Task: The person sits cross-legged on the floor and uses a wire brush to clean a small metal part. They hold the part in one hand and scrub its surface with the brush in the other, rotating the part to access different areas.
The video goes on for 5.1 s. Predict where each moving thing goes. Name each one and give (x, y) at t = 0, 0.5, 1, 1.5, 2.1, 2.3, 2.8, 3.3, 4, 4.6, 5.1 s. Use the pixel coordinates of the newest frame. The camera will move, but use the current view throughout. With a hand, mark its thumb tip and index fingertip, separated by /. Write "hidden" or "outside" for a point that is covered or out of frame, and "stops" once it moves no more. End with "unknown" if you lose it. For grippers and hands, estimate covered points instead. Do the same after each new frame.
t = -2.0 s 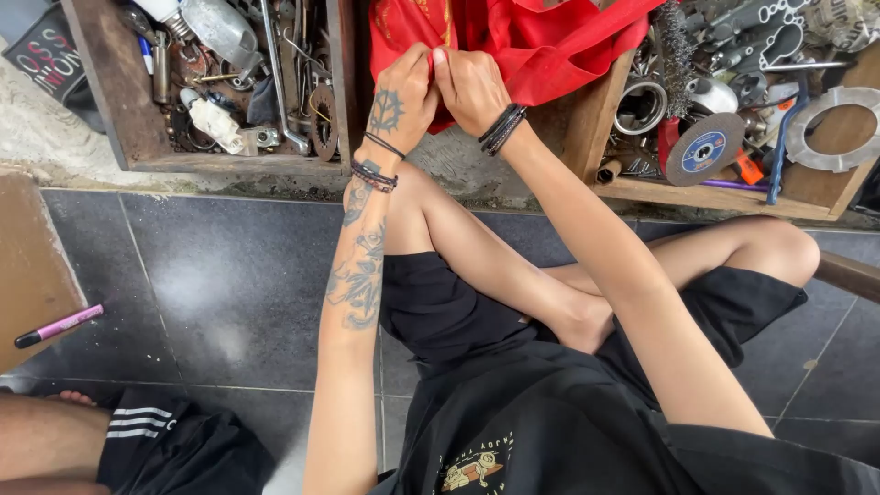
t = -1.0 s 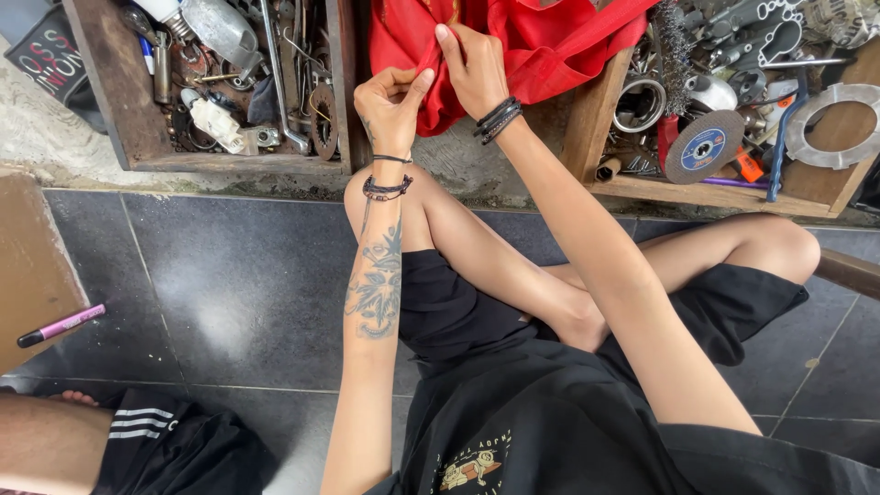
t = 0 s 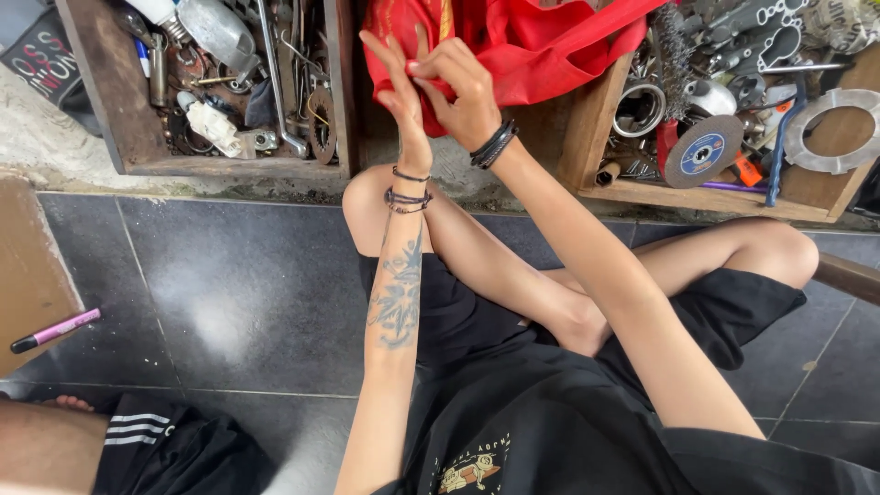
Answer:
red fabric bag: (506, 47) (502, 40) (505, 47) (507, 48) (512, 43) (516, 47) (515, 39) (519, 32) (519, 40) (515, 44) (512, 34)
left hand: (386, 90)/(375, 25) (381, 123)/(366, 50) (359, 104)/(375, 33) (359, 105)/(422, 48) (384, 67)/(395, 4) (414, 58)/(397, 5) (457, 41)/outside (440, 51)/outside (445, 67)/(431, 63) (448, 23)/(443, 32) (332, 56)/(424, 5)
right hand: (418, 60)/(417, 65) (424, 35)/(422, 42) (429, 52)/(430, 59) (427, 59)/(430, 67) (426, 38)/(425, 37) (435, 49)/(432, 46) (445, 67)/(436, 71) (461, 51)/(454, 62) (432, 57)/(419, 70) (434, 57)/(426, 67) (422, 40)/(424, 48)

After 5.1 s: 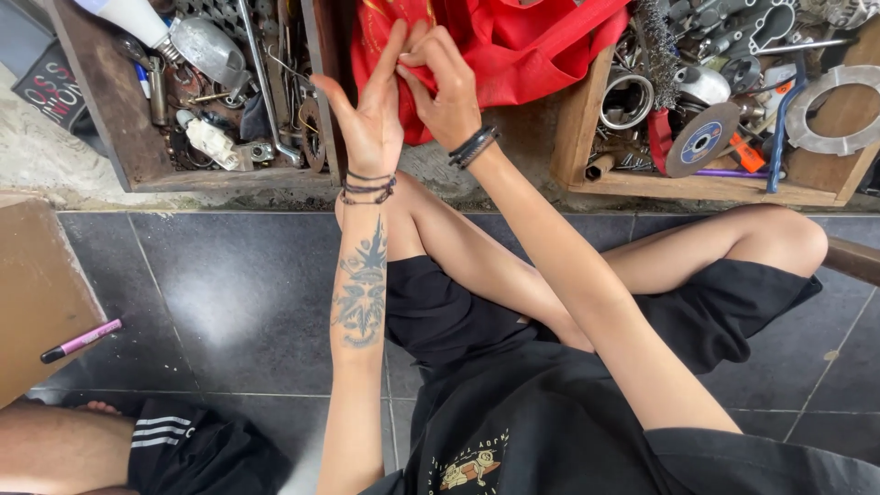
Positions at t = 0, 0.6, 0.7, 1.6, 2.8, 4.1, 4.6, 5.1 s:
red-handled wire brush: (660, 89) (660, 89) (660, 89) (660, 89) (660, 89) (708, 83) (717, 72) hidden
small metal piston: (704, 85) (704, 85) (704, 85) (704, 85) (704, 85) (704, 85) (704, 85) (682, 106)
left hand: (318, 81)/(405, 25) (310, 121)/(381, 54) (305, 123)/(383, 59) (395, 173)/(363, 76) (394, 145)/(375, 90) (629, 190)/(600, 169) (660, 124)/(658, 113) (674, 112)/(686, 89)
right hand: (405, 59)/(407, 67) (402, 39)/(406, 50) (406, 35)/(410, 46) (420, 48)/(422, 56) (540, 37)/(539, 2) (737, 108)/(736, 106) (767, 75)/(754, 92) unknown

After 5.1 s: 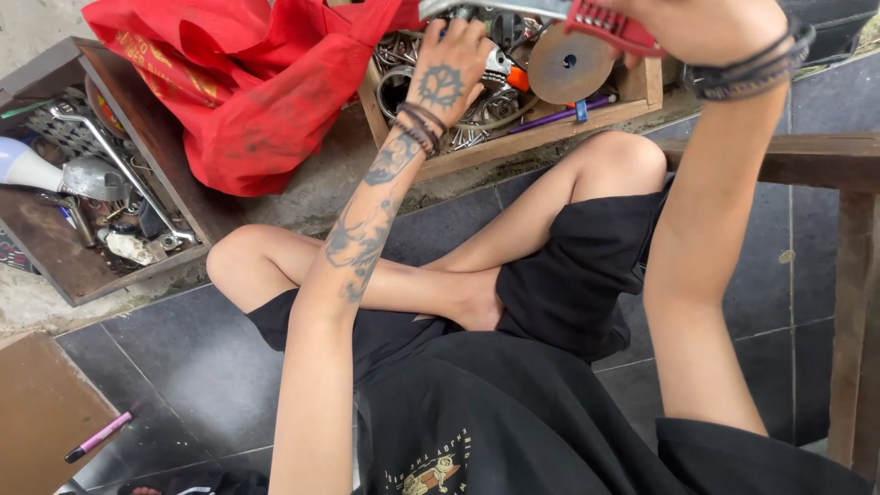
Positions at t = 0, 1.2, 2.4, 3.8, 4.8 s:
red fabric bag: (247, 85) (184, 54) hidden (210, 132) (210, 132)
red-handled wire brush: hidden (455, 134) (538, 125) (428, 59) (428, 59)
small metal piston: (492, 65) (338, 14) hidden (404, 151) (402, 149)
blue-handled wire brush: (580, 109) (580, 109) hidden (601, 84) (452, 180)
left hand: (486, 73)/(482, 50) (334, 67)/(342, 27) unknown

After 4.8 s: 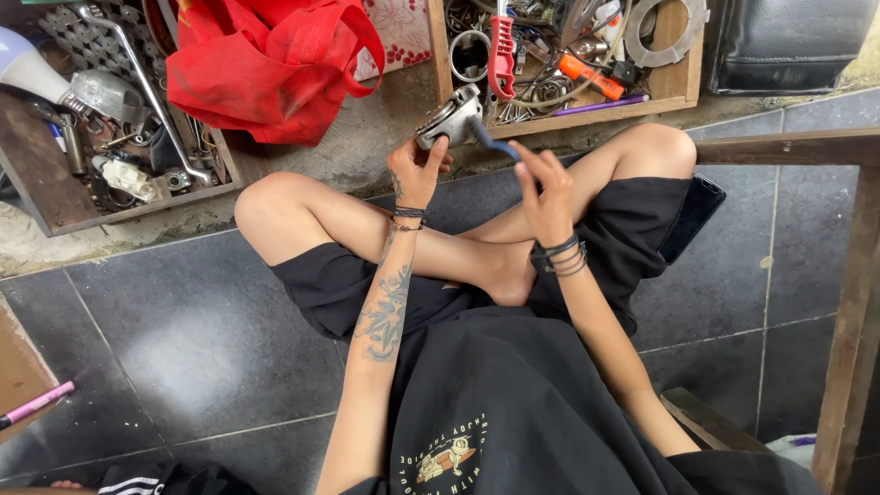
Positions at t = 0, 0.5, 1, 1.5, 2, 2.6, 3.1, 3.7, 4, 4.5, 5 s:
blue-handled wire brush: (506, 148) (516, 122) (522, 132) (495, 136) (505, 134) (502, 141) (485, 158) (690, 240) (703, 233) (508, 157) (562, 199)
left hand: (450, 136)/(444, 155) (442, 138)/(447, 155) (441, 138)/(450, 149) (441, 138)/(449, 139) (442, 139)/(450, 142) (437, 137)/(449, 145) (431, 136)/(442, 153) (442, 137)/(451, 141) (438, 137)/(446, 145) stops
right hand: (521, 163)/(513, 144) (522, 140)/(517, 129) (527, 135)/(512, 141) (480, 133)/(502, 150) (482, 130)/(507, 142) (486, 141)/(505, 145) (480, 158)/(497, 180) (699, 241)/(680, 259) (705, 231)/(686, 234) (492, 146)/(482, 135) (538, 206)/(546, 177)

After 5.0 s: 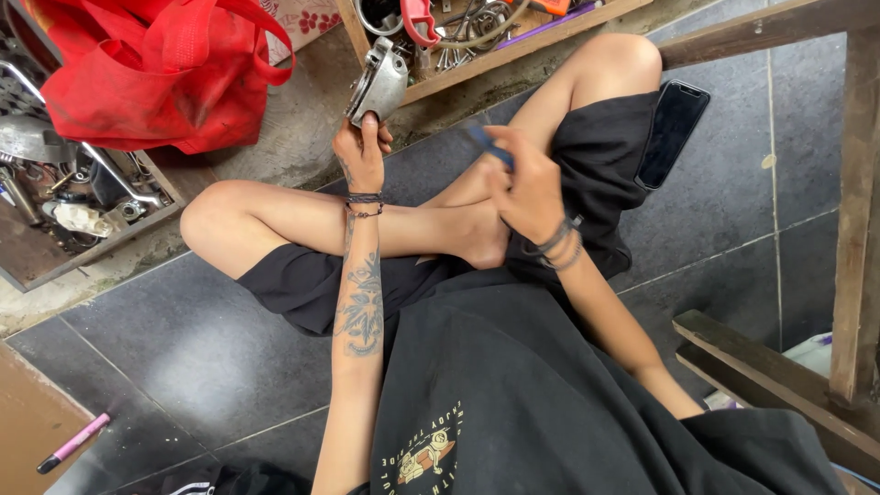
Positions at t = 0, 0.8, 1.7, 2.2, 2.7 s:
blue-handled wire brush: (502, 154) (418, 142) (420, 134) (427, 92) (440, 119)
right hand: (485, 164)/(486, 131) (415, 145)/(406, 141) (414, 120)/(402, 114) (427, 90)/(411, 83) (438, 120)/(427, 111)

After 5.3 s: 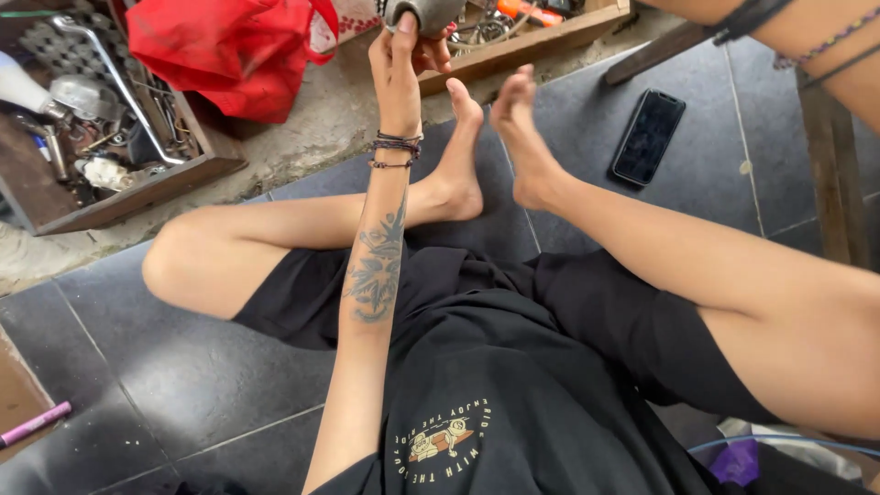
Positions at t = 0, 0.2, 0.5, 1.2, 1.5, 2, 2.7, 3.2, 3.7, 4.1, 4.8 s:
small metal piston: (426, 11) outside (433, 32) (446, 53) (444, 52) (451, 54) (454, 20) (456, 20) (456, 20) (453, 22) (449, 33)
blue-handled wire brush: hidden hidden outside outside outside outside outside outside outside (493, 3) (470, 27)
left hand: (412, 19)/(452, 38) (410, 13)/(437, 50) (420, 55)/(436, 73) (444, 77)/(438, 95) (441, 78)/(435, 87) (453, 80)/(432, 112) (437, 2)/outside (439, 4)/outside (437, 5)/outside (436, 7)/outside (430, 14)/(449, 7)
right hand: (526, 199)/(509, 87) (476, 98)/(505, 62) (500, 86)/(498, 83) (453, 32)/(477, 13) (452, 67)/(470, 40) (462, 24)/(493, 4) (454, 67)/(484, 41) (461, 42)/(488, 13) (460, 29)/(488, 2) (469, 32)/(493, 7) (442, 50)/(462, 25)

